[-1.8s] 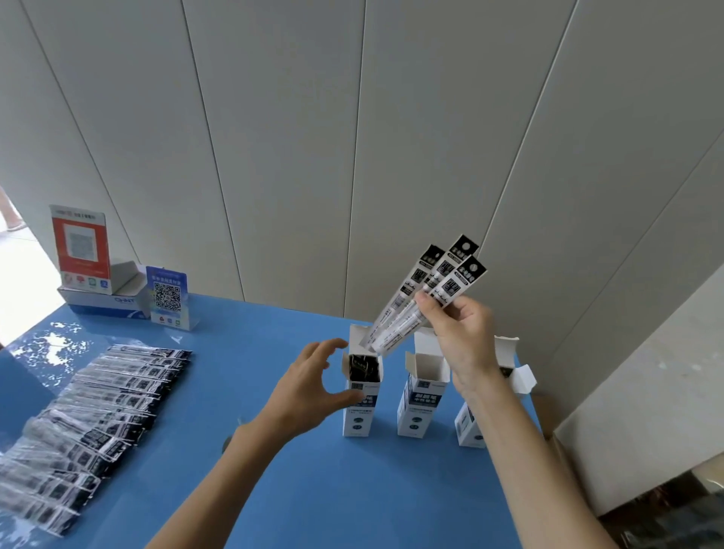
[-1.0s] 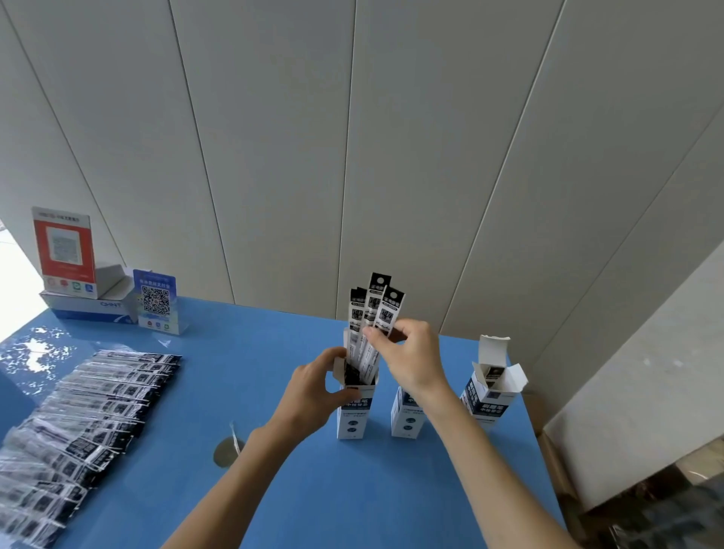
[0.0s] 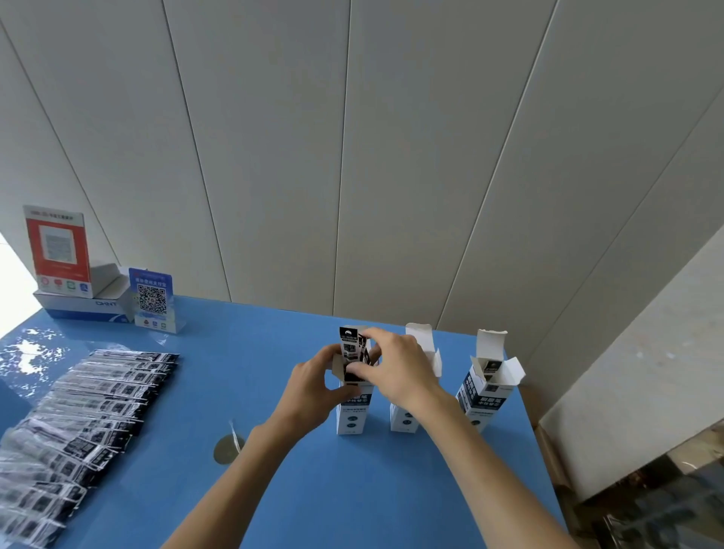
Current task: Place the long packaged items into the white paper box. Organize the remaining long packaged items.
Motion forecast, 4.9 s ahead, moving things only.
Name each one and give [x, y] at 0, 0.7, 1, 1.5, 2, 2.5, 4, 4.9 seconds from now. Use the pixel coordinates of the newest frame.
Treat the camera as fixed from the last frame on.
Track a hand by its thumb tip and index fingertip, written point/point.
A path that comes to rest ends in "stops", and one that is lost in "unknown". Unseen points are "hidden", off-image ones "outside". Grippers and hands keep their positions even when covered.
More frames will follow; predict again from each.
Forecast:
fan of three packaged pen refills: [355, 352] [355, 369] [355, 368] [355, 366] [355, 366] [355, 366] hidden hidden
left hand: [355, 386]/[350, 351] [358, 387]/[349, 351] [357, 388]/[347, 351] [344, 399]/[325, 341] [260, 543]/[236, 481] outside outside outside
right hand: [349, 357]/[353, 327] [356, 355]/[349, 353] [359, 348]/[349, 343] [366, 372]/[365, 355] [299, 541]/[318, 482] outside [50, 519]/[104, 483] [64, 516]/[112, 485]

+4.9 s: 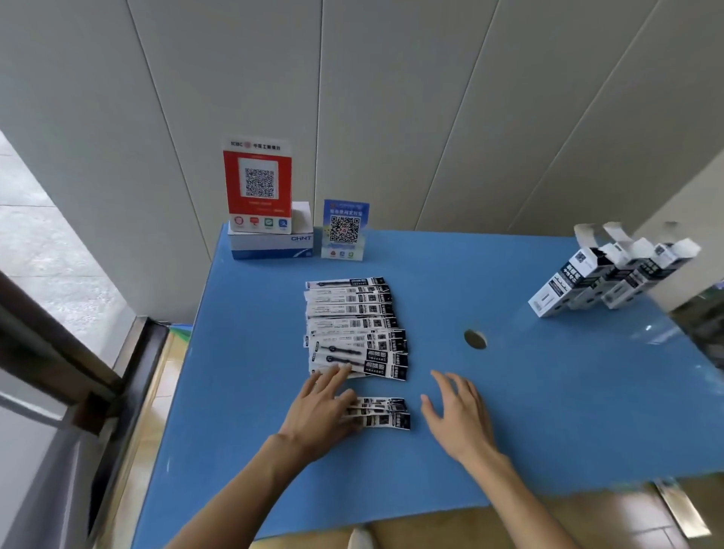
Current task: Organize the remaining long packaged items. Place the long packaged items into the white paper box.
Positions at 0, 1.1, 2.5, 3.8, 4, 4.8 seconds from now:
bundle of packaged pen refills: [364, 412] [358, 405] [369, 390] [663, 338] [670, 297] [577, 249]
pair of packaged pen refills: [360, 361] [357, 355] [424, 351] outside outside [686, 208]
left hand: [354, 447]/[343, 417] [362, 419]/[356, 387] [357, 387]/[366, 372] [676, 363]/[658, 363] [686, 315]/[667, 317] [591, 253]/[583, 263]
right hand: [424, 395]/[435, 372] [387, 358]/[388, 337] [446, 369]/[448, 369] outside outside [686, 191]/[685, 190]

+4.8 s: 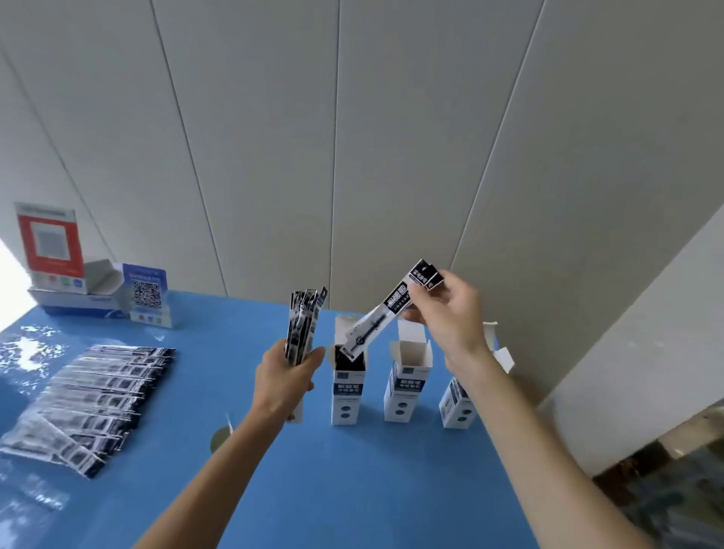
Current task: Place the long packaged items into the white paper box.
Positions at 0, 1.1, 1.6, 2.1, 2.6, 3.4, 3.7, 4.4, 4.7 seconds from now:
bundle of packaged pen refills: [300, 345] [308, 346] [308, 346] [309, 346] [309, 345] [308, 345] [305, 344] [313, 351] [314, 351]
pair of packaged pen refills: [390, 308] [364, 321] [359, 317] [355, 316] [344, 328] [347, 355] [347, 353] hidden hidden
left hand: [319, 351]/[306, 363] [324, 354]/[313, 363] [322, 355]/[311, 364] [323, 355]/[313, 364] [326, 354]/[315, 363] [325, 355]/[315, 362] [327, 352]/[314, 360] [344, 349]/[340, 373] [348, 358]/[346, 369]
right hand: [414, 286]/[410, 285] [370, 296]/[370, 302] [370, 292]/[365, 276] [377, 283]/[363, 249] [354, 322]/[347, 290] [355, 341]/[348, 339] [346, 346]/[340, 347] [361, 317]/[367, 328] [356, 338]/[368, 340]

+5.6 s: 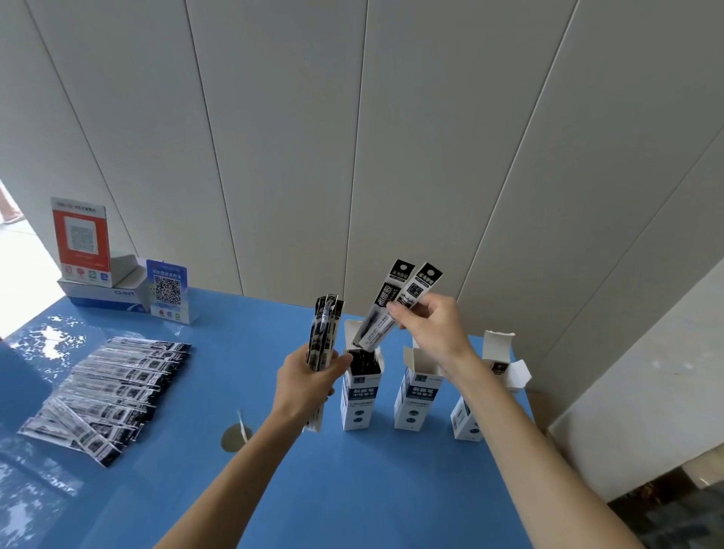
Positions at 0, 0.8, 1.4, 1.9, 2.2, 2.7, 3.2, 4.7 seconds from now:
pair of packaged pen refills: [395, 304] [369, 309] [358, 327] [351, 327] [360, 340] [362, 356] [367, 354] [357, 360]
right hand: [387, 303]/[397, 323] [365, 306]/[370, 318] [359, 337]/[360, 330] [348, 332]/[351, 308] [360, 341]/[365, 341] [360, 347]/[360, 344] [367, 352]/[367, 335] [365, 342]/[355, 343]

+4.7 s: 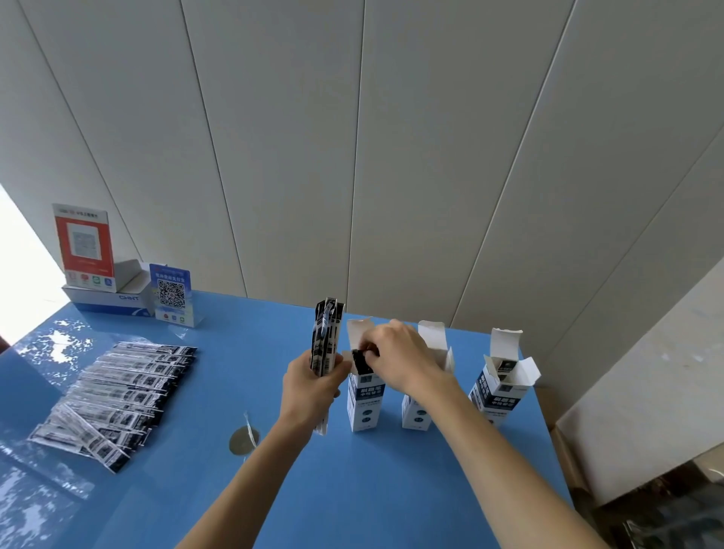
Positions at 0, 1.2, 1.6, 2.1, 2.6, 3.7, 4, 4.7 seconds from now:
bundle of packaged pen refills: [324, 351] [338, 355] [337, 359] [333, 352] [321, 345] [330, 347] stops
pair of packaged pen refills: hidden [356, 351] [379, 360] [381, 354] [415, 297] [382, 319] [375, 333] [371, 357]
left hand: [347, 363]/[337, 372] [375, 367]/[368, 372] [369, 363]/[372, 382] [352, 356]/[358, 374] [341, 348]/[335, 363] [351, 363]/[341, 367] stops
right hand: [371, 342]/[361, 344] [354, 334]/[353, 338] [375, 328]/[385, 336] [372, 339]/[379, 346] [409, 282]/[414, 285] [369, 322]/[384, 326] [364, 331]/[373, 334] [368, 349]/[367, 347]

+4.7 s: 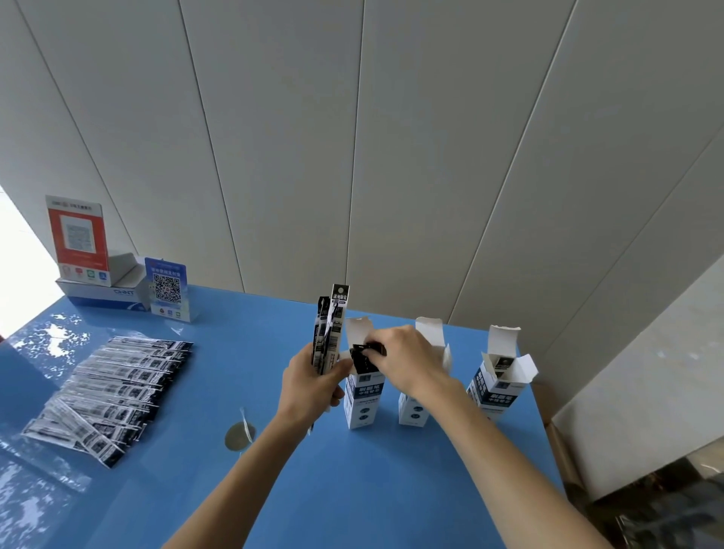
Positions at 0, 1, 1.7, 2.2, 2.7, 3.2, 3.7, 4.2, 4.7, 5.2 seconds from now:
white paper box with black label: [363, 391] [364, 392] [353, 384] [341, 388] [333, 389] stops
bundle of packaged pen refills: [327, 343] [330, 343] [326, 337] [310, 336] [305, 337] [298, 335] [300, 340] [296, 342] [291, 343] [302, 344]
pair of packaged pen refills: [368, 353] [366, 358] [359, 358] [347, 356] [337, 355] [338, 358] hidden hidden hidden hidden
left hand: [348, 360]/[337, 364] [349, 361]/[337, 368] [341, 357]/[334, 362] [328, 354]/[325, 356] [322, 355]/[320, 356] [317, 351]/[312, 354] [331, 354]/[322, 357] [328, 354]/[320, 362] [323, 349]/[317, 359] [330, 354]/[321, 365]
right hand: [365, 345]/[364, 343] [371, 363]/[366, 364] [375, 377]/[362, 348] [359, 367]/[348, 338] [350, 368]/[344, 348] [366, 348]/[366, 343] [348, 353]/[347, 340] [348, 349]/[339, 347] [342, 355]/[341, 347] [341, 358]/[343, 346]

